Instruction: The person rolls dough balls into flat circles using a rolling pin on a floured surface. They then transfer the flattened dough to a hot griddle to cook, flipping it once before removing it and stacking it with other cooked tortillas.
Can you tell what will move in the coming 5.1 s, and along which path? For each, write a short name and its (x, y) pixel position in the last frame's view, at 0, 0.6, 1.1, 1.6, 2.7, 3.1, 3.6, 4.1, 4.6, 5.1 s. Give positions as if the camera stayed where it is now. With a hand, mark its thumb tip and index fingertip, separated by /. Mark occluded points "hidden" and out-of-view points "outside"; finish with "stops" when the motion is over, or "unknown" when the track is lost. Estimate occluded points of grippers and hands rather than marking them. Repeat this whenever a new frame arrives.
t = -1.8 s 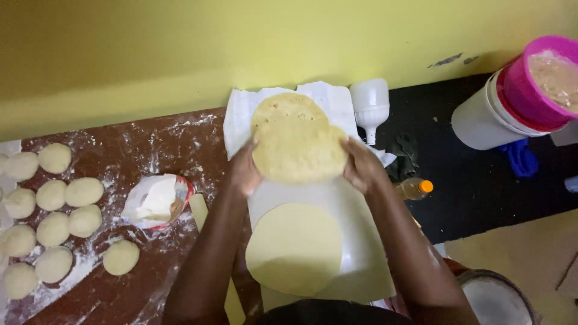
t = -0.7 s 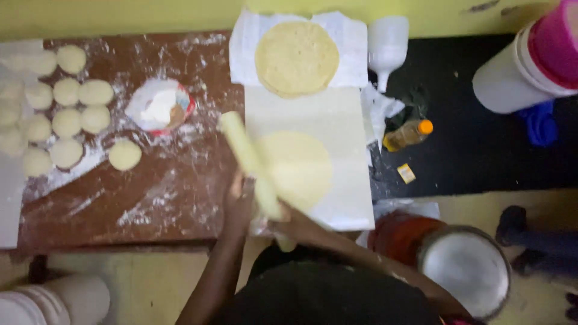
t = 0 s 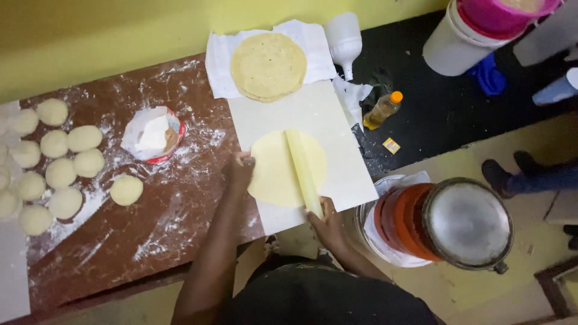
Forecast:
large flat raw dough circle: (286, 168) (315, 168) (355, 170) (510, 248) (477, 220) (463, 214) (477, 216) (461, 218) stops
pale rolling pin: (305, 182) (315, 185) (362, 195) (483, 262) (333, 190) (230, 200) (240, 282) outside outside (293, 310)
left hand: (253, 157)/(248, 154) (272, 204)/(275, 196) (285, 201)/(291, 191) (318, 197)/(321, 191) (342, 180)/(344, 185) (239, 192)/(241, 193) (244, 271)/(247, 272) outside outside (289, 297)/(294, 297)
right hand: (306, 212)/(315, 200) (321, 210)/(323, 211) (382, 224)/(355, 229) (478, 286)/(466, 281) (397, 232)/(404, 218) (454, 207)/(466, 193) (445, 208)/(455, 221) (473, 191)/(466, 187) (435, 212)/(453, 189) (439, 215)/(450, 187)

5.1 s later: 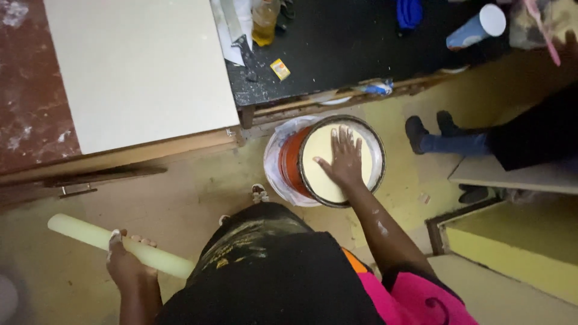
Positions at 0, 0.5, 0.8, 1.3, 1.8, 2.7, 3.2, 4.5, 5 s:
large flat raw dough circle: (336, 162) (340, 161) (341, 159) (324, 157) stops
pale rolling pin: (125, 247) (133, 250) (134, 241) (103, 188) (102, 55) outside stops
left hand: (116, 234)/(126, 234) (124, 236)/(134, 237) (126, 228)/(139, 231) (83, 181)/(89, 177) outside outside outside outside outside
right hand: (315, 157)/(334, 129) (315, 161)/(332, 130) (317, 161)/(334, 134) (180, 183)/(167, 164) (105, 94)/(121, 75) outside outside outside outside

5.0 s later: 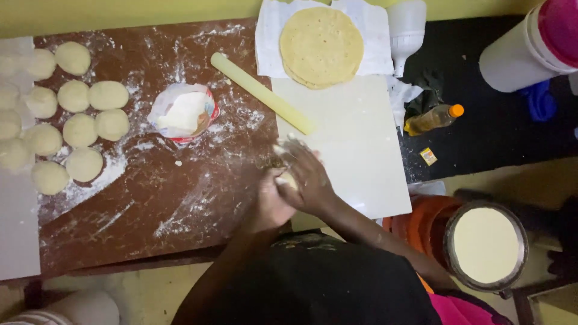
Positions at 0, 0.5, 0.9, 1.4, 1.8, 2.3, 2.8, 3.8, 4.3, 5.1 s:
pale rolling pin: (263, 94) (263, 94) (263, 94) (259, 92) (306, 172) (315, 166) (316, 148) (354, 135) (346, 133) (322, 188)
dough ball: (287, 181) (288, 185) (301, 160) (295, 162) (306, 156) (306, 156) (306, 156) (266, 175) (301, 166) (298, 167)
left hand: (287, 152)/(300, 154) (266, 156)/(293, 166) (277, 171)/(269, 157) (318, 196)/(307, 176) (285, 177)/(274, 152) (290, 171)/(273, 144) (295, 130)/(280, 103) (268, 169)/(255, 162) (317, 182)/(309, 163) (297, 205)/(275, 182)
right hand: (274, 183)/(274, 153) (273, 204)/(283, 180) (302, 168)/(310, 151) (283, 123)/(285, 100) (338, 194)/(334, 174) (333, 181)/(341, 158) (334, 151)/(348, 131) (358, 165)/(353, 167) (355, 167)/(350, 167) (349, 185)/(343, 172)

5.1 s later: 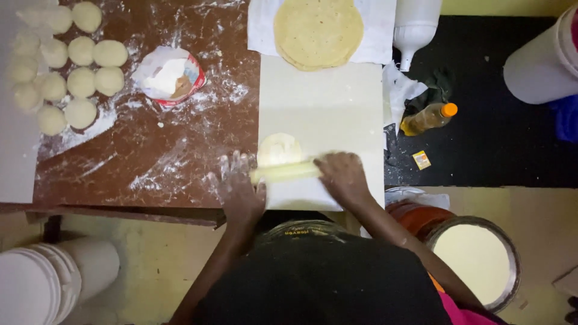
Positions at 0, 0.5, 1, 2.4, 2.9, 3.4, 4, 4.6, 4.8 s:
pale rolling pin: (289, 171) (282, 148) (284, 109) (316, 158) (325, 157) (274, 131) (332, 142) (307, 152) (287, 171)
dough ball: (280, 155) (280, 155) (280, 155) (310, 128) (321, 126) (248, 116) (273, 112) (288, 161) (290, 151)
left hand: (263, 184)/(243, 157) (255, 143)/(240, 115) (259, 71)/(241, 40) (195, 90)/(186, 87) (231, 105)/(229, 98) (204, 132)/(230, 121) (276, 131)/(279, 126) (285, 188)/(282, 166) (264, 163)/(254, 140)
right hand: (321, 174)/(317, 160) (302, 160)/(307, 133) (311, 77)/(327, 49) (327, 177)/(320, 179) (334, 174)/(334, 169) (300, 152)/(293, 130) (331, 174)/(341, 163) (326, 182)/(334, 163) (316, 187)/(316, 168)

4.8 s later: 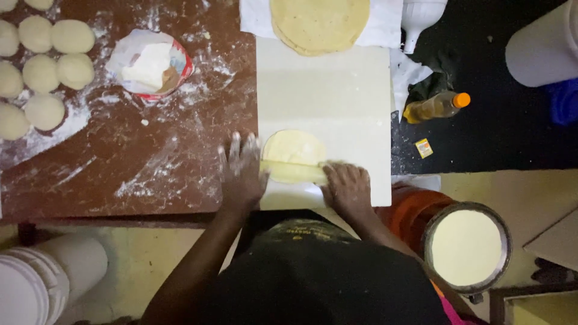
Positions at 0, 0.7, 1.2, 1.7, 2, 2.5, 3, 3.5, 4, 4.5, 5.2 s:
pale rolling pin: (294, 172) (306, 133) (303, 178) (321, 168) (323, 166) (305, 172) (328, 142) (309, 125) (311, 114) (309, 140) (318, 173)
dough ball: (294, 156) (294, 156) (294, 156) (295, 144) (306, 146) (281, 160) (288, 152) (297, 144) stops
left hand: (270, 165)/(259, 140) (280, 110)/(264, 74) (287, 209)/(267, 176) (276, 159)/(252, 142) (306, 160)/(303, 150) (303, 189)/(271, 158) (324, 202)/(323, 172) (282, 79)/(256, 43) (277, 62)/(255, 32) (286, 148)/(267, 113) (275, 157)/(257, 144)
right hand: (324, 186)/(324, 167) (328, 119)/(340, 94) (330, 198)/(343, 180) (324, 203)/(341, 190) (331, 202)/(336, 189) (328, 203)/(328, 188) (347, 175)/(357, 154) (348, 92)/(359, 71) (349, 75)/(363, 54) (339, 154)/(353, 128) (326, 215)/(338, 199)

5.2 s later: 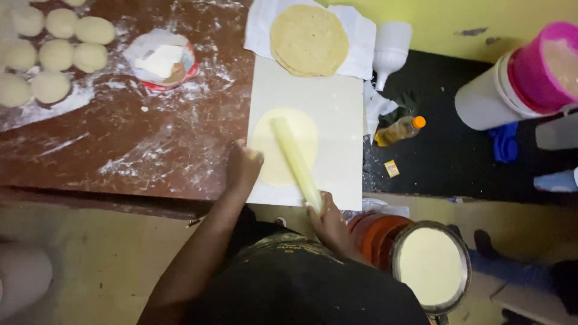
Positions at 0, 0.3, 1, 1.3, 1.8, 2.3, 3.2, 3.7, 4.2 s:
pale rolling pin: (299, 168) (307, 172) (307, 184) (308, 157) (310, 151) (300, 133) (293, 173) (307, 164) (315, 177)
dough ball: (284, 147) (286, 146) (283, 162) (287, 151) (281, 148) (289, 141) (289, 141) (288, 147) (313, 151)
left hand: (261, 156)/(246, 143) (263, 146)/(258, 143) (245, 131)/(242, 120) (281, 155)/(267, 138) (307, 208)/(313, 177) (281, 103)/(270, 70) (275, 195)/(261, 158) (260, 151)/(255, 146) (246, 121)/(250, 119)
right hand: (304, 207)/(315, 195) (313, 197)/(312, 195) (329, 195)/(318, 206) (322, 188)/(336, 170) (331, 181)/(340, 165) (328, 122)/(349, 100) (314, 192)/(326, 175) (302, 197)/(311, 187) (325, 190)/(312, 195)

